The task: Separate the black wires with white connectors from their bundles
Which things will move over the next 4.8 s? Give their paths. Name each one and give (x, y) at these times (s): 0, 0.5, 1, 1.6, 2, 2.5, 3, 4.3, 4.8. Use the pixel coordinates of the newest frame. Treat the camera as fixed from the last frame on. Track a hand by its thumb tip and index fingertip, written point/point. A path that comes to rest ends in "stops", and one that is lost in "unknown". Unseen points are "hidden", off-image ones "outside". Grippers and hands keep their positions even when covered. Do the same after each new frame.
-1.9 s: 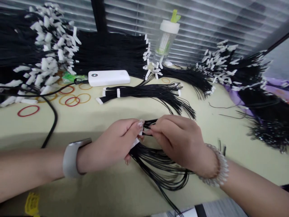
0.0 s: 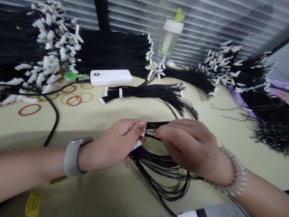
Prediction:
looped black wire bundle with white connectors: (156, 157) (157, 159) (160, 150) (152, 141) (150, 142) (161, 143) (163, 147) (160, 155) (159, 155)
left hand: (149, 122)/(144, 142) (149, 126)/(144, 143) (146, 118)/(139, 135) (143, 115)/(138, 129) (144, 119)/(140, 133) (144, 119)/(139, 131) (146, 120)/(139, 134) (148, 124)/(140, 138) (147, 124)/(140, 139)
right hand: (164, 138)/(159, 137) (161, 140)/(159, 143) (163, 131)/(178, 123) (151, 148)/(161, 156) (153, 151)/(155, 157) (178, 128)/(180, 133) (197, 97)/(192, 85) (160, 130)/(159, 135) (159, 129)/(160, 135)

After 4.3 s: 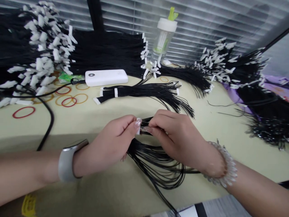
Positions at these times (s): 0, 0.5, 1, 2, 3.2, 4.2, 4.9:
looped black wire bundle with white connectors: (154, 152) (153, 152) (154, 153) (146, 136) (153, 148) (152, 153) (154, 145)
left hand: (141, 122)/(134, 137) (140, 123)/(134, 137) (142, 122)/(135, 137) (135, 112)/(133, 127) (138, 118)/(134, 134) (140, 121)/(135, 136) (136, 115)/(131, 131)
right hand: (154, 127)/(153, 133) (153, 127)/(154, 133) (151, 127)/(152, 131) (147, 141)/(150, 147) (155, 127)/(153, 128) (157, 130)/(151, 130) (158, 130)/(163, 118)

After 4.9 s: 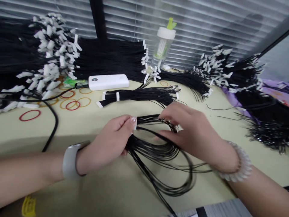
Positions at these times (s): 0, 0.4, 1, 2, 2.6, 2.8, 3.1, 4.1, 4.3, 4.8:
looped black wire bundle with white connectors: (154, 148) (153, 136) (147, 137) (154, 142) (156, 146) (154, 147) (154, 150) (154, 155) (154, 156) (155, 144)
left hand: (138, 118)/(133, 134) (132, 113)/(132, 128) (138, 118)/(133, 132) (139, 120)/(134, 133) (141, 121)/(134, 136) (141, 121)/(135, 136) (141, 123)/(136, 137) (144, 129)/(137, 142) (143, 128)/(137, 141) (136, 117)/(133, 132)
right hand: (158, 133)/(163, 121) (163, 152)/(175, 157) (142, 147)/(144, 154) (176, 122)/(175, 125) (174, 109)/(174, 110) (159, 126)/(159, 131) (155, 128)/(153, 132) (153, 132)/(153, 137) (151, 132)/(151, 138) (163, 127)/(175, 114)

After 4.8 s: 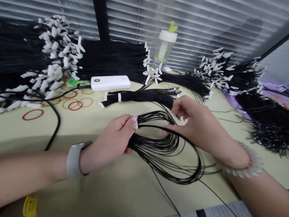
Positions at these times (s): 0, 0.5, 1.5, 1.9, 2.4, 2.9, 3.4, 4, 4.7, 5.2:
looped black wire bundle with white connectors: (157, 145) (150, 139) (156, 146) (157, 149) (157, 151) (156, 153) (156, 158) (153, 139) (147, 141) (147, 142)
left hand: (139, 118)/(135, 133) (136, 117)/(133, 131) (141, 122)/(136, 137) (143, 121)/(137, 136) (142, 123)/(138, 138) (142, 122)/(138, 138) (143, 127)/(137, 142) (133, 114)/(134, 129) (137, 118)/(134, 133) (138, 118)/(134, 133)
right hand: (164, 128)/(177, 115) (151, 149)/(163, 156) (211, 84)/(202, 78) (162, 129)/(163, 133) (164, 131)/(162, 134) (166, 133)/(161, 136) (161, 138)/(157, 142) (164, 143)/(185, 146) (149, 151)/(154, 159) (148, 157)/(152, 165)

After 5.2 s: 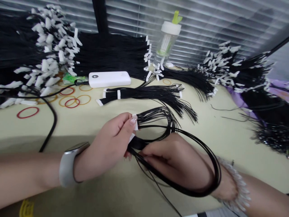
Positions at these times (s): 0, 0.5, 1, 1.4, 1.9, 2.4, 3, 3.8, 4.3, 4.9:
looped black wire bundle with white connectors: (147, 143) (147, 144) (152, 146) (157, 148) (158, 151) (157, 154) (154, 159) (158, 154) (156, 139) (157, 139)
left hand: (138, 117)/(133, 134) (137, 118)/(134, 134) (138, 119)/(134, 136) (141, 121)/(135, 136) (141, 123)/(136, 138) (143, 123)/(138, 138) (145, 129)/(138, 144) (140, 125)/(134, 140) (135, 113)/(134, 127) (135, 114)/(134, 128)
right hand: (148, 159)/(152, 167) (149, 155)/(149, 162) (161, 152)/(161, 161) (212, 84)/(206, 78) (167, 125)/(168, 130) (163, 128)/(164, 134) (156, 136)/(156, 140) (170, 131)/(174, 132) (174, 163)/(185, 158) (182, 150)/(187, 157)

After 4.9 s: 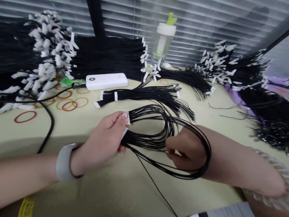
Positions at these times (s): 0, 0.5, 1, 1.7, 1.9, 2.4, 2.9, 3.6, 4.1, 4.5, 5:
looped black wire bundle with white connectors: (153, 140) (154, 144) (154, 156) (152, 159) (153, 159) (153, 165) (153, 140) (152, 136) (151, 134) (150, 136) (152, 145)
left hand: (130, 116)/(130, 129) (133, 118)/(129, 133) (137, 128)/(130, 144) (136, 129)/(130, 145) (138, 129)/(131, 145) (140, 130)/(132, 145) (129, 114)/(129, 128) (129, 110)/(128, 126) (128, 110)/(128, 124) (125, 111)/(127, 124) (130, 114)/(128, 130)
right hand: (177, 149)/(182, 156) (218, 83)/(216, 65) (166, 135)/(166, 136) (161, 138)/(159, 141) (161, 139)/(158, 143) (156, 144)/(154, 147) (167, 129)/(190, 123) (165, 145)/(196, 146) (155, 146)/(171, 158) (147, 170)/(144, 186) (224, 76)/(214, 72)

